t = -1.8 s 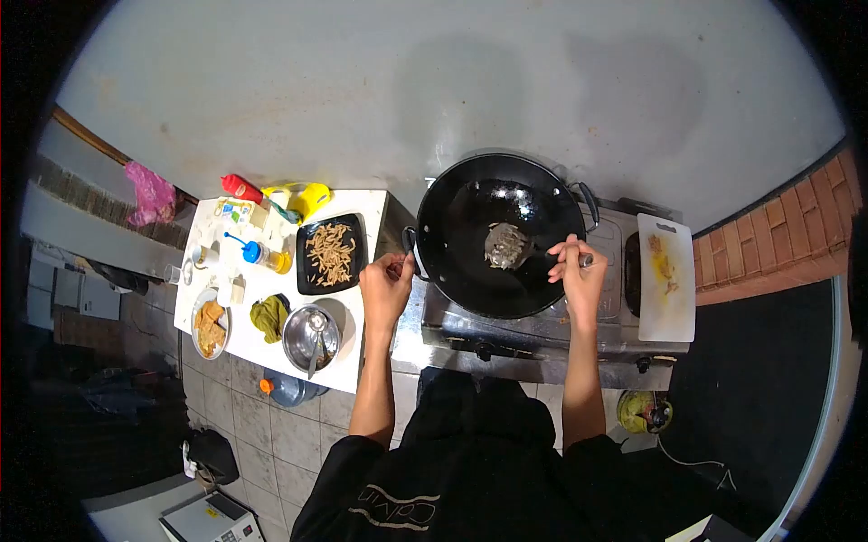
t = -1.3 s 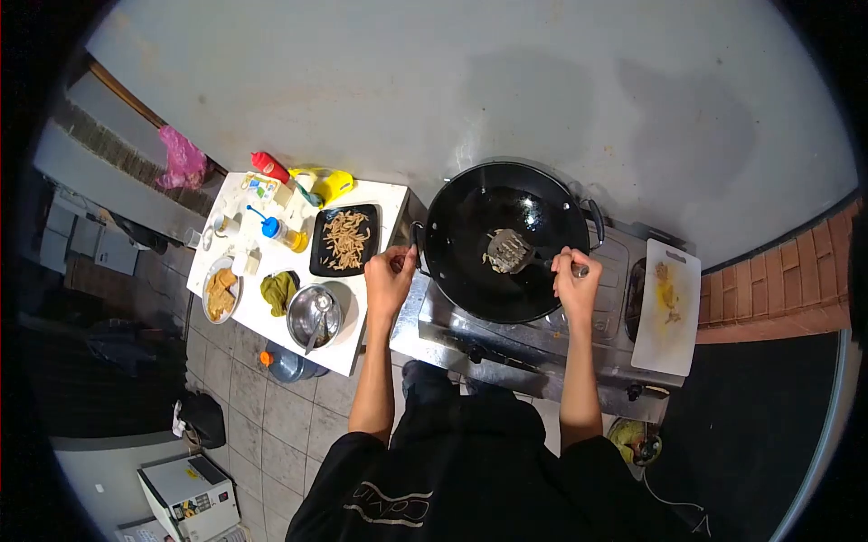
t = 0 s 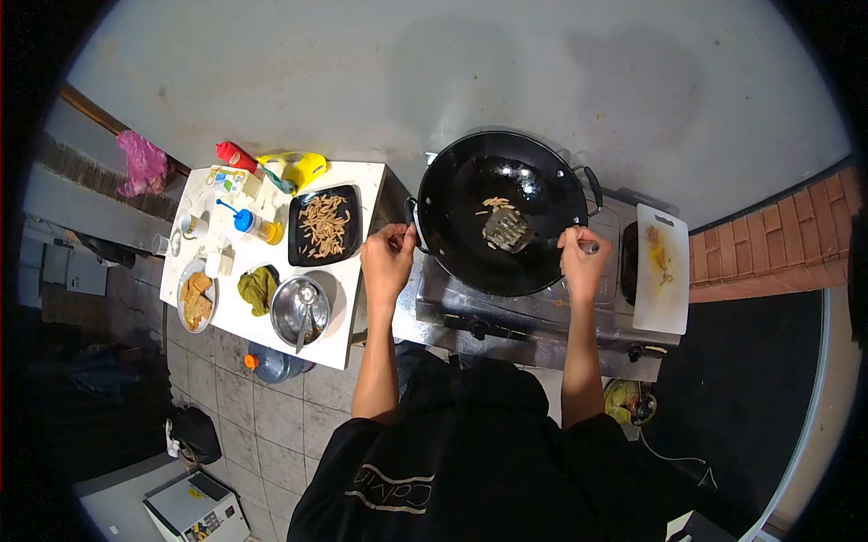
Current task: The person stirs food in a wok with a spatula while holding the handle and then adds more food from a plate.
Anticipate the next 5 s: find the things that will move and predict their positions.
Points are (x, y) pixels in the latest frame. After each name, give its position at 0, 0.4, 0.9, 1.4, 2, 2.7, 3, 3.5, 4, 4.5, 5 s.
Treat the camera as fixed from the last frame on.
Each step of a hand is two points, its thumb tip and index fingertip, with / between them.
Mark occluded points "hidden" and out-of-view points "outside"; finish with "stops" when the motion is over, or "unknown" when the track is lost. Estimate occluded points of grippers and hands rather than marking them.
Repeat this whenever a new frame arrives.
slotted metal spatula: (523, 236) (517, 229) (532, 241) (516, 225) (535, 235) (540, 236) (542, 230) (551, 227) (553, 218) (555, 211) (558, 220)
right hand: (569, 227)/(563, 246) (565, 222)/(559, 241) (578, 229)/(571, 251) (562, 211)/(555, 228) (577, 226)/(569, 244) (582, 227)/(573, 248) (588, 228)/(580, 247) (589, 224)/(579, 245) (580, 233)/(580, 248) (574, 235)/(583, 240) (576, 221)/(584, 234)

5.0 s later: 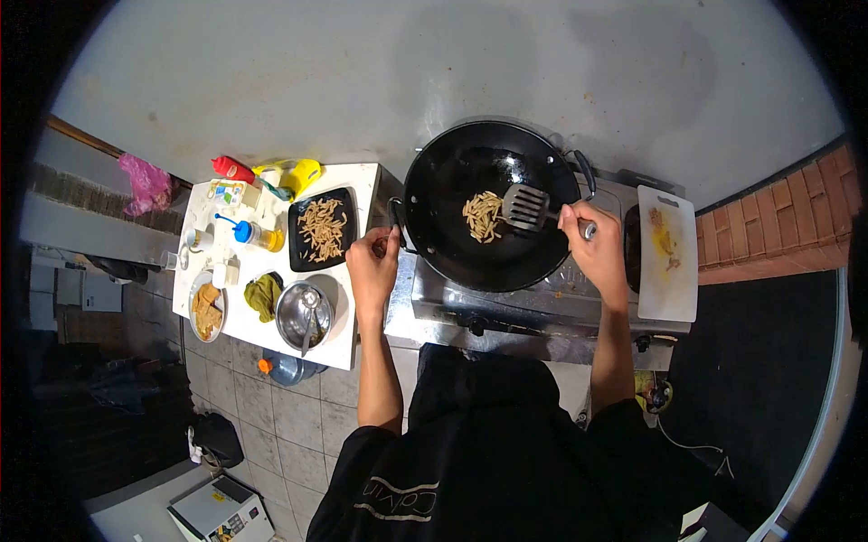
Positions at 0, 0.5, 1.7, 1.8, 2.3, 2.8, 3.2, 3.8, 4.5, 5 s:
slotted metal spatula: (542, 210) (549, 211) (509, 219) (497, 213) (503, 218) (501, 209) (505, 216) (503, 227) (497, 222) (513, 229)
right hand: (562, 211)/(572, 224) (568, 185)/(574, 208) (549, 180)/(543, 205) (544, 174)/(536, 200) (560, 185)/(552, 213) (550, 181)/(541, 208) (571, 203)/(556, 224) (563, 216)/(548, 236) (555, 212)/(541, 235) (568, 219)/(551, 240)

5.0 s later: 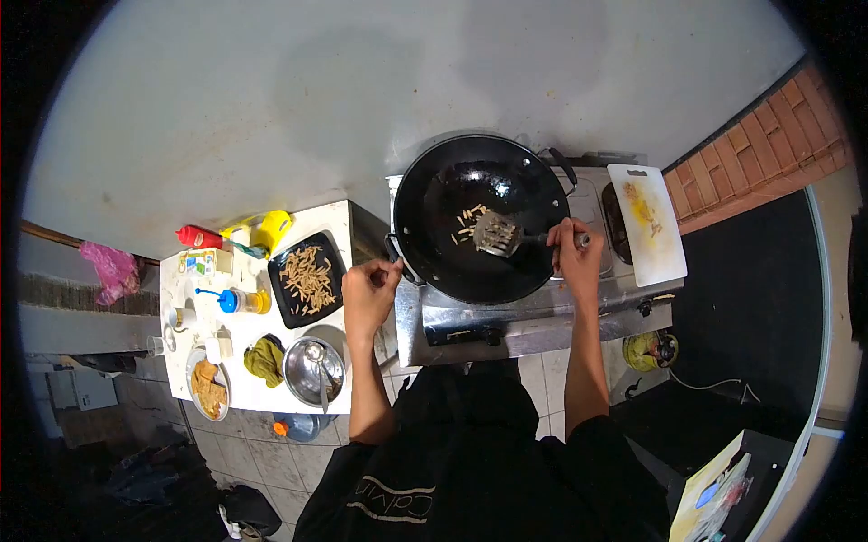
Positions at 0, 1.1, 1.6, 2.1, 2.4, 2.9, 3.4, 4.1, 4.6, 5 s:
slotted metal spatula: (514, 238) (499, 238) (504, 233) (504, 240) (503, 241) (502, 238) (512, 253) (500, 243) stops
right hand: (563, 217)/(552, 240) (549, 217)/(537, 238) (562, 221)/(547, 239) (555, 221)/(543, 243) (555, 221)/(542, 242) (554, 216)/(540, 238) (567, 231)/(554, 251) (565, 234)/(545, 255) (574, 233)/(551, 255) (566, 231)/(545, 251)

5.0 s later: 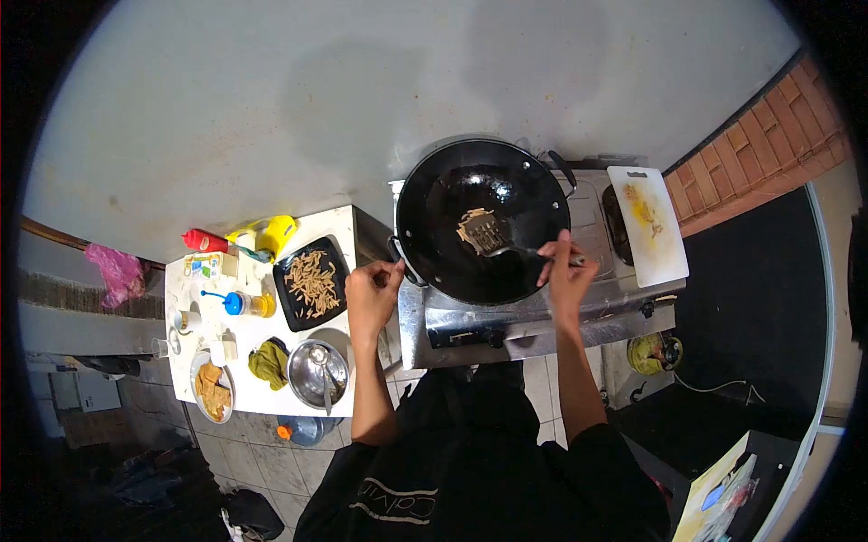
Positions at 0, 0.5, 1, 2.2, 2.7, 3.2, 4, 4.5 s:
slotted metal spatula: (502, 247) (501, 244) (503, 248) (495, 235) (492, 238) (502, 241) (518, 232) (543, 226)
right hand: (565, 231)/(545, 251) (549, 230)/(537, 254) (551, 226)/(537, 249) (546, 210)/(533, 233) (542, 212)/(531, 234) (556, 217)/(543, 241) (564, 207)/(558, 233) (571, 193)/(572, 219)

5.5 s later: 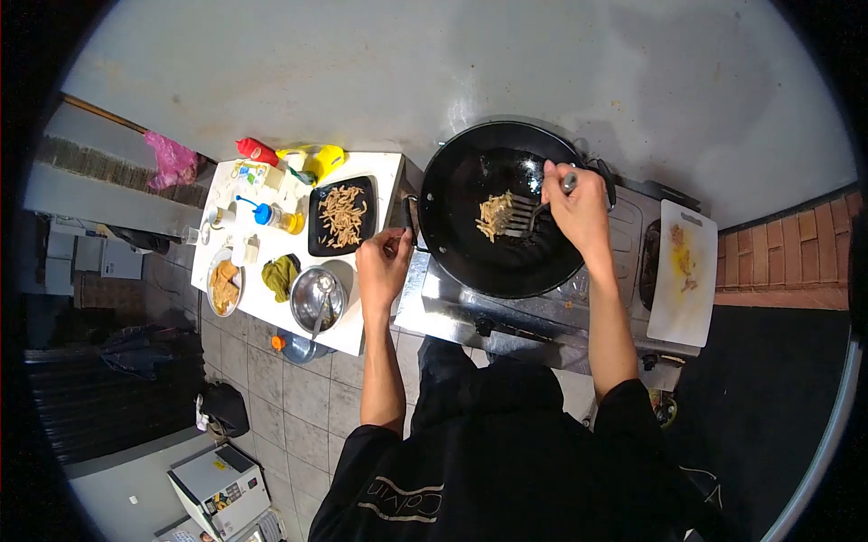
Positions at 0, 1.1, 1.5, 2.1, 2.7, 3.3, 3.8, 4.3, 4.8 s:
slotted metal spatula: (530, 215) (538, 229) (529, 223) (543, 226) (543, 228) (523, 216) (523, 237) (521, 238) (517, 227)
right hand: (545, 168)/(554, 193) (554, 176)/(558, 202) (554, 178)/(557, 205) (562, 183)/(566, 207) (560, 178)/(563, 205) (566, 181)/(562, 207) (581, 214)/(569, 238) (577, 210)/(563, 234) (565, 197)/(556, 220)

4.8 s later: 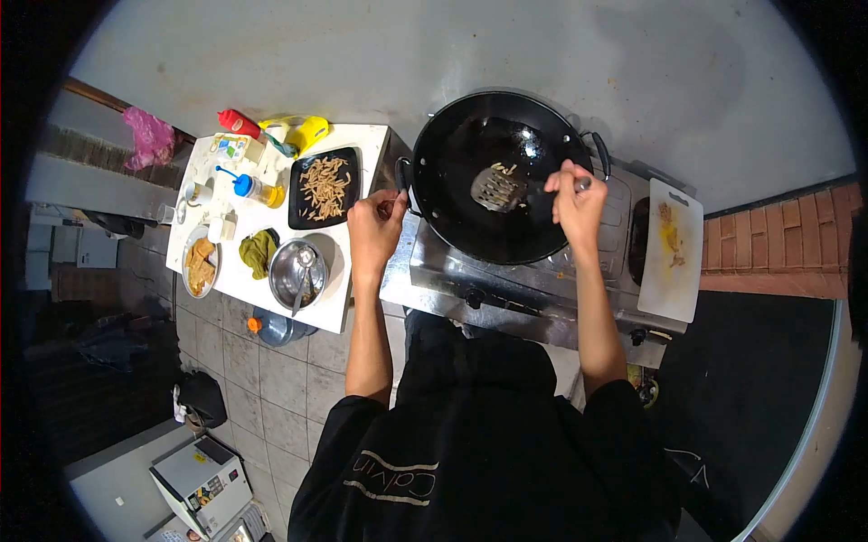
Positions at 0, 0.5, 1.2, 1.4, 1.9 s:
slotted metal spatula: (514, 192) (522, 193) (519, 205) (553, 201) (560, 194)
left hand: (402, 195)/(396, 197) (404, 193)/(397, 198) (403, 193)/(395, 199) (403, 193)/(399, 199) (380, 179)/(396, 200)
right hand: (563, 164)/(553, 186) (581, 181)/(566, 203) (578, 180)/(566, 202) (608, 179)/(596, 204) (589, 159)/(591, 184)

